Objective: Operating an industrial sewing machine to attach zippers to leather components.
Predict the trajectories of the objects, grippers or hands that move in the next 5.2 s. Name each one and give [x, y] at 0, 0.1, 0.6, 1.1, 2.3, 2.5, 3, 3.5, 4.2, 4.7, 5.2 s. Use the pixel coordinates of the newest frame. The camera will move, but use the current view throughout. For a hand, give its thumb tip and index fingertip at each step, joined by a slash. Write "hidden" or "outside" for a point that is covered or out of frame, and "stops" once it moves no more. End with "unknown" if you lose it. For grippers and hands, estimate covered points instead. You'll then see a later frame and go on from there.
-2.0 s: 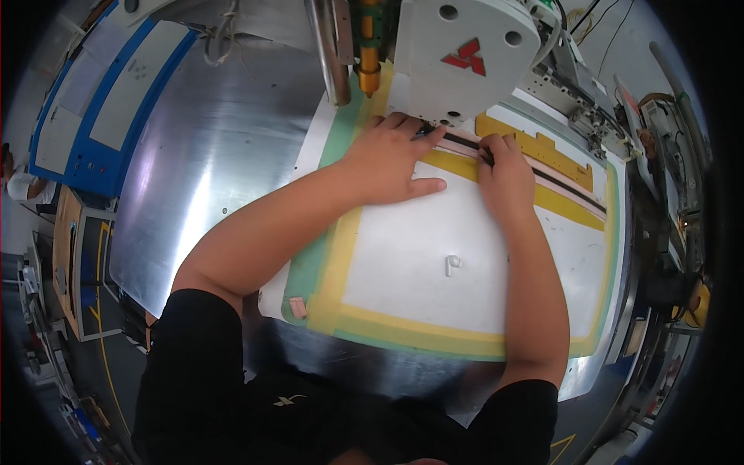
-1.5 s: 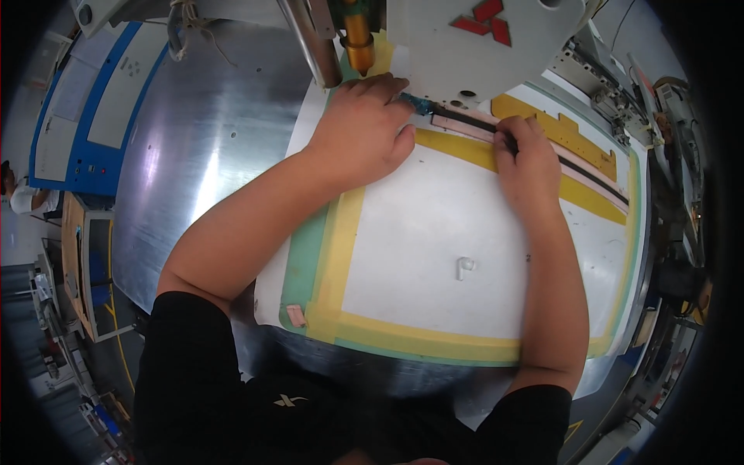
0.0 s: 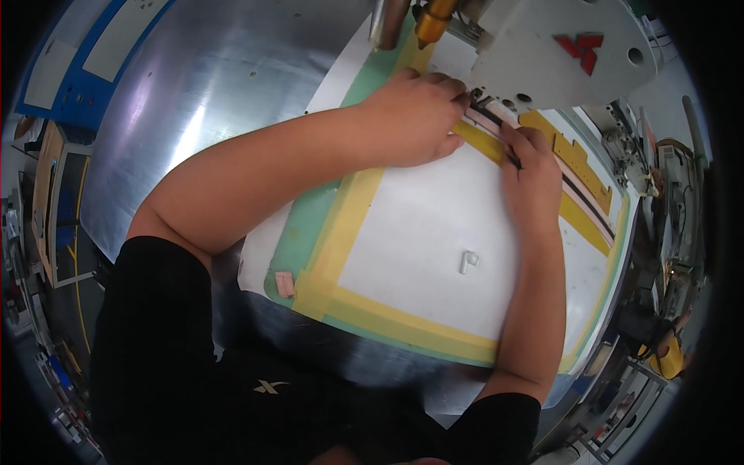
black zipper with blue end: [558, 172] [557, 172] [558, 174] [556, 169] [557, 166] [544, 158] [541, 153] [537, 148] [533, 140] [531, 147] [528, 144]
black thread snips: [513, 157] [512, 157] [513, 158] [503, 150] [515, 154] [538, 171] [544, 175] [540, 178] [567, 196] [558, 189] [555, 191]
left hand: [452, 139]/[459, 103] [451, 138]/[457, 102] [456, 138]/[458, 101] [462, 140]/[458, 100] [470, 147]/[462, 110] [469, 147]/[461, 110] [491, 162]/[488, 123] [515, 178]/[513, 136] [520, 179]/[514, 143] [529, 187]/[522, 145] [528, 188]/[523, 147]
right hand: [514, 158]/[506, 127] [513, 158]/[504, 125] [514, 160]/[504, 126] [508, 156]/[503, 124] [526, 164]/[514, 136] [549, 180]/[539, 154] [553, 186]/[545, 162] [549, 185]/[541, 161] [573, 208]/[569, 185] [566, 201]/[559, 179] [565, 203]/[557, 179]

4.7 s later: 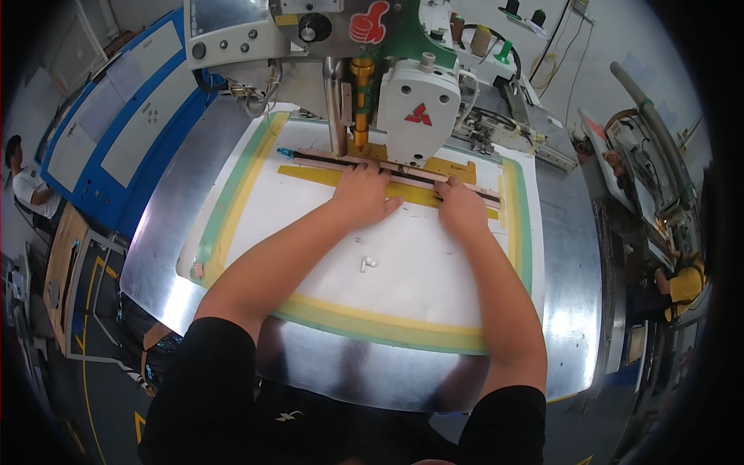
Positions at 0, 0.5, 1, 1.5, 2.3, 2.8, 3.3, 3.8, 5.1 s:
black zipper with blue end: [393, 174] [387, 173] [377, 170] [357, 165] [343, 163] [327, 160] [314, 159] [324, 162] [263, 230]
black thread snips: [438, 196] [436, 199] [464, 204] [446, 197] [431, 198] [419, 202] [420, 203] [425, 204] [399, 186]
left hand: [398, 202]/[387, 177] [398, 203]/[387, 177] [392, 201]/[382, 176] [391, 200]/[381, 176] [400, 206]/[394, 177] [399, 209]/[396, 177] [395, 207]/[390, 177] [234, 150]/[230, 144] [167, 252]/[162, 266]
right hand: [449, 201]/[439, 189] [448, 203]/[435, 189] [474, 210]/[464, 195] [457, 201]/[450, 193] [445, 201]/[434, 190] [429, 203]/[418, 187] [424, 207]/[415, 183] [428, 207]/[420, 183] [408, 195]/[404, 181]

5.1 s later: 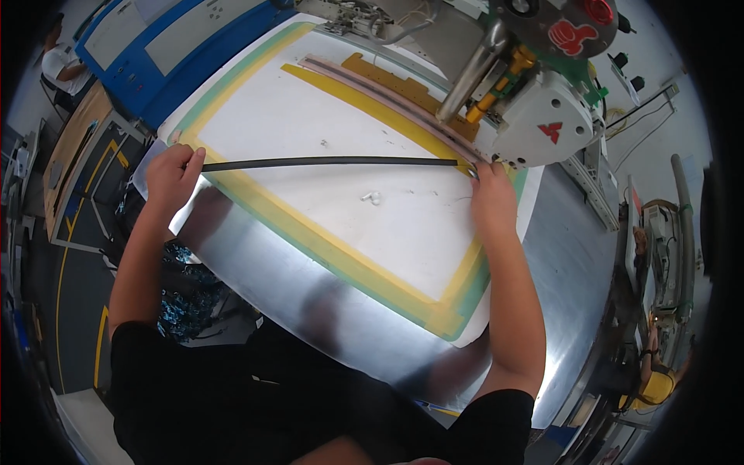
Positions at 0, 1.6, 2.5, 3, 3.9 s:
black thread snips: [473, 170] hidden [454, 455] [473, 441] hidden
small white earbud: [372, 198] [372, 198] [372, 198] [309, 130] [194, 114]
left hand: [200, 151]/[188, 165] outside [313, 120]/[323, 107] [315, 147]/[331, 136] [187, 113]/[185, 112]

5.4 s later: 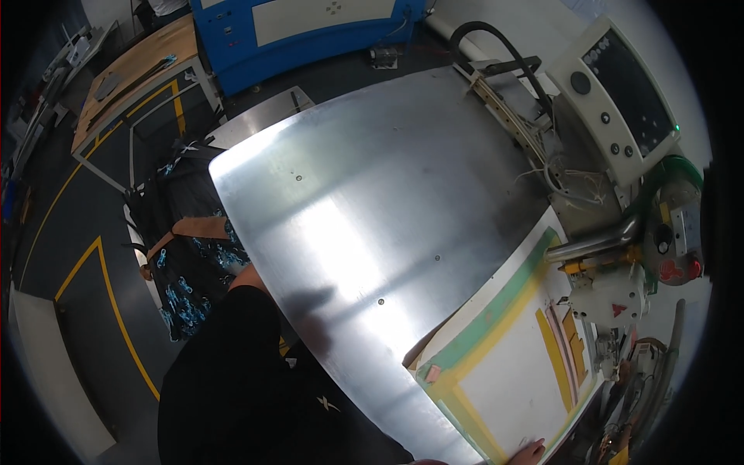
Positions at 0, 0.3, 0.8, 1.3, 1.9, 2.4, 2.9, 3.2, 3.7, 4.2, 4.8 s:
black thread snips: hidden hidden hidden hidden hidden [521, 433] [574, 387] [559, 392] [559, 418] [597, 456] [597, 442]
clear plastic water bottle: hidden hidden hidden hidden [233, 296] [385, 341] [523, 372] [498, 366] [495, 387] [523, 431] outside
white and green bottle cap: hidden hidden hidden hidden hidden [377, 310] [552, 357] [556, 376] [559, 409] [607, 434] [604, 423]
left hand: [360, 217]/[357, 193] [367, 237]/[365, 211] [328, 279]/[324, 252] [282, 314]/[280, 286] [226, 318]/[247, 291] [365, 381]/[405, 326] [501, 402]/[532, 359] [476, 387]/[503, 352] [473, 411]/[501, 374] [493, 439]/[546, 414] [579, 433]/[611, 437]
right hand: [538, 442]/[534, 442] [542, 438]/[532, 445] [540, 438]/[534, 444] [544, 439]/[535, 448] [540, 436]/[533, 442] [515, 429]/[520, 427] [571, 384]/[567, 378] [559, 393]/[554, 396] [552, 419]/[555, 413] [593, 447]/[612, 426] [595, 432]/[613, 412]

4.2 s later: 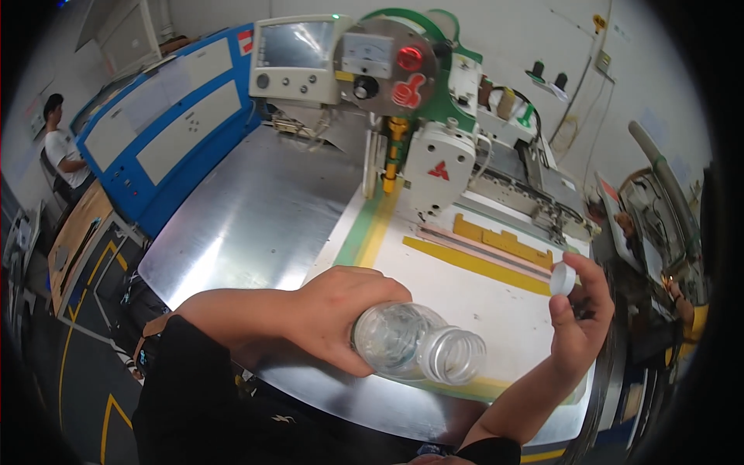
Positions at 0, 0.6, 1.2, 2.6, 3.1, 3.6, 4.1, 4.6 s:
black thread snips: [580, 309] [574, 296] [566, 295] [553, 296] [552, 296] stops
clear plastic water bottle: [401, 339] [350, 341] [293, 322] [268, 352] [268, 353] [268, 356] [263, 362] [256, 362]
white and green bottle cap: [561, 279] [555, 272] [547, 271] [534, 271] stops
left hand: [375, 363]/[406, 309] [348, 287]/[354, 258] [300, 225]/[237, 197] [274, 237]/[170, 218] [273, 236]/[171, 213] [270, 227]/[178, 215] [262, 231]/[172, 225] [261, 226]/[162, 220]
right hand: [551, 306]/[564, 265] [548, 290]/[559, 255] [536, 292]/[550, 256] [528, 291]/[538, 259] [528, 291]/[539, 259] [526, 292]/[538, 260] [525, 295]/[538, 262] [520, 295]/[536, 261]

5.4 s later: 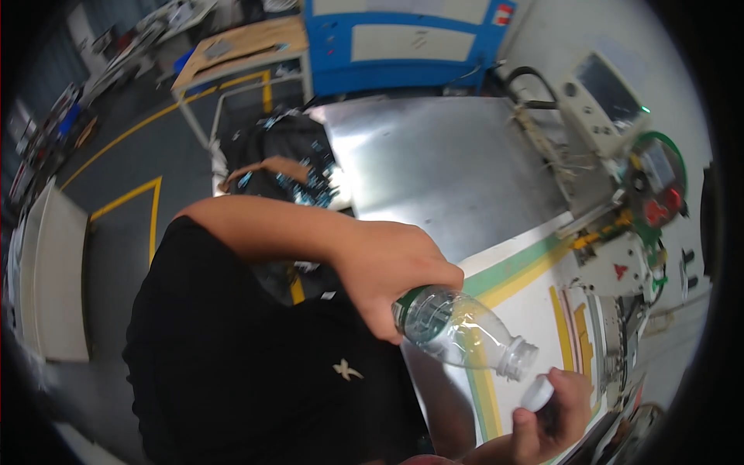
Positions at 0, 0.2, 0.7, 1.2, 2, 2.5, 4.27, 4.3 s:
black thread snips: [549, 418] [466, 377] [397, 287] [401, 259] [379, 281] [388, 285] [383, 290] [383, 290]
clear plastic water bottle: [439, 322] [377, 308] [339, 290] [344, 243] hidden hidden hidden hidden
white and green bottle cap: [536, 393] [444, 339] [381, 278] [364, 203] hidden hidden hidden hidden
left hand: [391, 339]/[445, 297] [344, 329]/[381, 295] [316, 320]/[346, 294] [352, 257]/[340, 232] [418, 190]/[415, 176] [410, 172]/[408, 161] [319, 151]/[323, 146] [318, 151]/[322, 146]
right hand: [514, 399]/[553, 362] [434, 356]/[450, 322] [373, 284]/[388, 277] [383, 256]/[400, 262] [368, 272]/[381, 275] [375, 274]/[389, 281] stops

